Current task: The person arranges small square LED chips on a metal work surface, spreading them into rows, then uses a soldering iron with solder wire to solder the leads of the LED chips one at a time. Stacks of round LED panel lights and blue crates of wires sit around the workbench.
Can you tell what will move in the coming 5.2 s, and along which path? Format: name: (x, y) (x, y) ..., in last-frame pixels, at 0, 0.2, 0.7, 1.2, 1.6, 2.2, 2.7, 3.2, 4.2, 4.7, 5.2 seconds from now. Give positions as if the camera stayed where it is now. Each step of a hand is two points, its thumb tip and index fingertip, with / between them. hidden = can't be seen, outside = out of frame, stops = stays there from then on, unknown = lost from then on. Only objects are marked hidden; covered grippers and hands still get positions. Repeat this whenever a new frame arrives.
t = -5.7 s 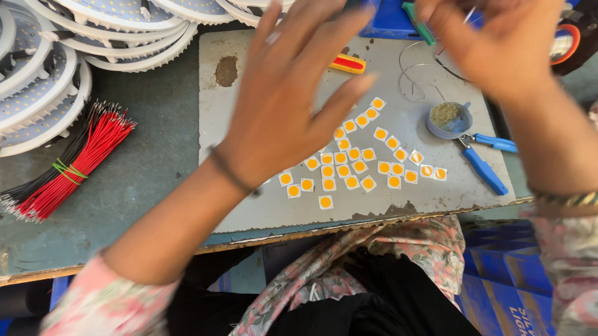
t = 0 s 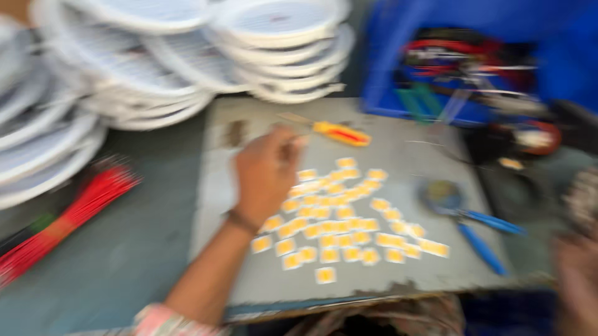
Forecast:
yellow and blue soldering iron: hidden outside outside (508, 169) (489, 167) (571, 203) outside (577, 295) (569, 286) (574, 286) (575, 285)
short piece of solder wire: hidden hidden (268, 153) (281, 159) (285, 160) (315, 177) hidden hidden hidden hidden hidden
left hand: (301, 142)/(294, 142) (283, 141)/(273, 145) (285, 147)/(280, 146) (295, 157)/(291, 156) (299, 158)/(294, 156) (329, 185)/(324, 181) (395, 251)/(389, 249) stops
right hand: outside outside outside (532, 163)/(522, 162) (507, 158)/(498, 158) outside/(579, 202) outside outside/(597, 291) outside/(585, 280) outside/(593, 279) outside/(589, 277)

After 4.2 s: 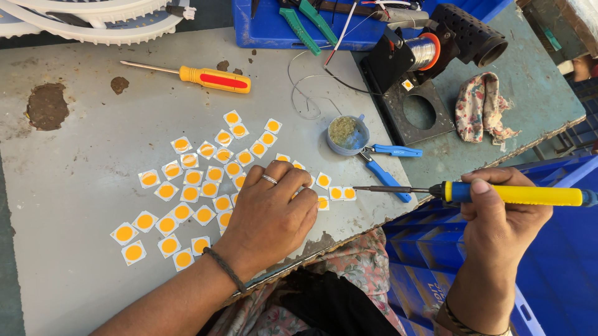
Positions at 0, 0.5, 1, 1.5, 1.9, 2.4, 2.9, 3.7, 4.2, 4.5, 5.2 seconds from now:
yellow and blue soldering iron: (460, 191) (463, 191) (464, 189) (480, 195) (463, 201) (459, 200) (473, 201) (457, 201) (468, 197) (449, 188) (449, 184)
short piece of solder wire: hidden hidden hidden hidden hidden hidden hidden hidden (281, 177) (281, 175) (298, 179)
left hand: (314, 207)/(308, 207) (314, 206)/(308, 205) (316, 207)/(309, 207) (302, 205)/(297, 203) (306, 210)/(299, 207) (307, 208)/(299, 206) (306, 208)/(298, 206) (305, 208)/(298, 205) (299, 197)/(293, 196) (295, 195)/(290, 193) (293, 190)/(289, 191)
right hand: (480, 181)/(471, 183) (484, 180)/(476, 181) (482, 178)/(473, 180) (502, 187)/(491, 187) (484, 191)/(475, 192) (479, 191)/(471, 191) (494, 194)/(484, 195) (477, 191)/(470, 191) (486, 190)/(477, 190) (469, 179)/(462, 180) (468, 174)/(460, 176)

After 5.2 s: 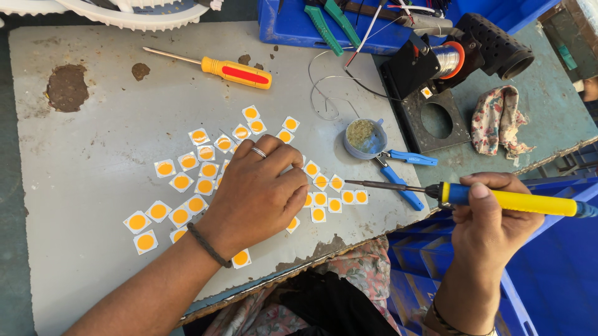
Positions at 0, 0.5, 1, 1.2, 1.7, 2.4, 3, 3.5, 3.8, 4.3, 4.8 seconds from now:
yellow and blue soldering iron: (458, 194) (439, 186) (459, 200) (452, 202) (450, 201) (427, 185) (430, 183) (432, 179) (419, 172) (416, 170) (434, 174)
short piece of solder wire: (308, 179) (305, 174) (309, 181) (311, 183) (315, 190) (300, 175) (299, 172) (288, 163) (291, 162) (293, 163) (298, 165)
left hand: (303, 189)/(298, 190) (300, 185)/(294, 187) (307, 194)/(302, 194) (308, 195)/(302, 193) (310, 196)/(305, 193) (293, 177)/(287, 180) (290, 174)/(285, 176) (285, 168)/(278, 170) (285, 168)/(280, 170) (286, 167)/(281, 169) (294, 172)/(291, 171)
right hand: (478, 186)/(470, 188) (458, 178)/(452, 178) (480, 193)/(469, 193) (474, 196)/(466, 196) (474, 195)/(466, 195) (446, 177)/(441, 175) (449, 175)/(443, 173) (450, 172)/(443, 172) (435, 163)/(434, 160) (432, 161)/(428, 157) (452, 167)/(444, 168)

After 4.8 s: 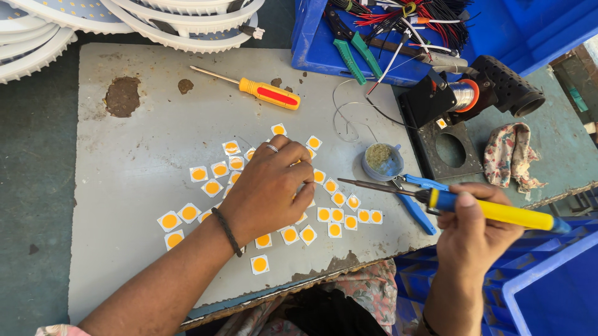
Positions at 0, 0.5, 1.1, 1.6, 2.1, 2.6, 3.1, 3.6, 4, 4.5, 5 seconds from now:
yellow and blue soldering iron: (446, 201) (438, 206) (452, 214) (447, 220) (449, 218) (446, 218) (456, 221) (449, 222) (447, 220) (463, 225) (463, 232)
short piece of solder wire: (314, 182) (319, 193) (326, 197) (331, 203) (326, 198) (315, 196) (321, 201) (318, 204) (319, 204) (324, 203) (336, 209)
left hand: (310, 188)/(306, 187) (312, 193)/(308, 196) (320, 199)/(317, 201) (324, 207)/(321, 206) (321, 201)/(314, 200) (304, 197)/(296, 196) (308, 209)/(301, 211) (304, 203)/(299, 205) (306, 203)/(299, 207) (315, 207)/(310, 205) (329, 219)/(325, 217)
right hand: (464, 195)/(455, 195) (457, 200)/(452, 198) (470, 208)/(462, 208) (466, 214)/(459, 213) (469, 213)/(461, 213) (466, 212)/(459, 212) (478, 216)/(468, 216) (471, 216)/(462, 214) (468, 215)/(461, 214) (485, 220)/(476, 220) (486, 229)/(475, 227)

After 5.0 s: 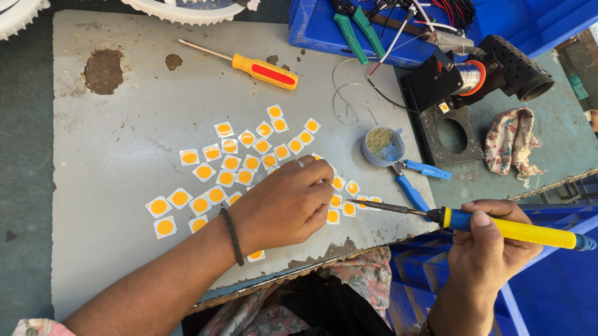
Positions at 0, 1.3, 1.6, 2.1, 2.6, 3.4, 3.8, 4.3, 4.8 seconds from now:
yellow and blue soldering iron: (459, 219) (452, 226) (451, 226) (452, 227) (453, 231) (471, 230) (477, 237) (472, 236) (485, 235)
short piece of solder wire: (333, 196) (331, 204) (331, 205) (331, 205) (331, 204) (333, 202) (342, 208) (343, 211) (339, 201)
left hand: (326, 205)/(321, 204) (321, 211)/(318, 204) (322, 212)/(319, 204) (324, 209)/(321, 203) (320, 210)/(318, 205) (327, 210)/(320, 206) (329, 230)/(325, 223) (328, 232)/(324, 225) (328, 217)/(324, 212)
right hand: (482, 216)/(471, 215) (473, 221)/(467, 220) (472, 222)/(466, 220) (477, 223)/(471, 220) (474, 228)/(469, 223) (494, 230)/(487, 225) (501, 237)/(493, 232) (495, 236)/(487, 234) (510, 234)/(499, 227)

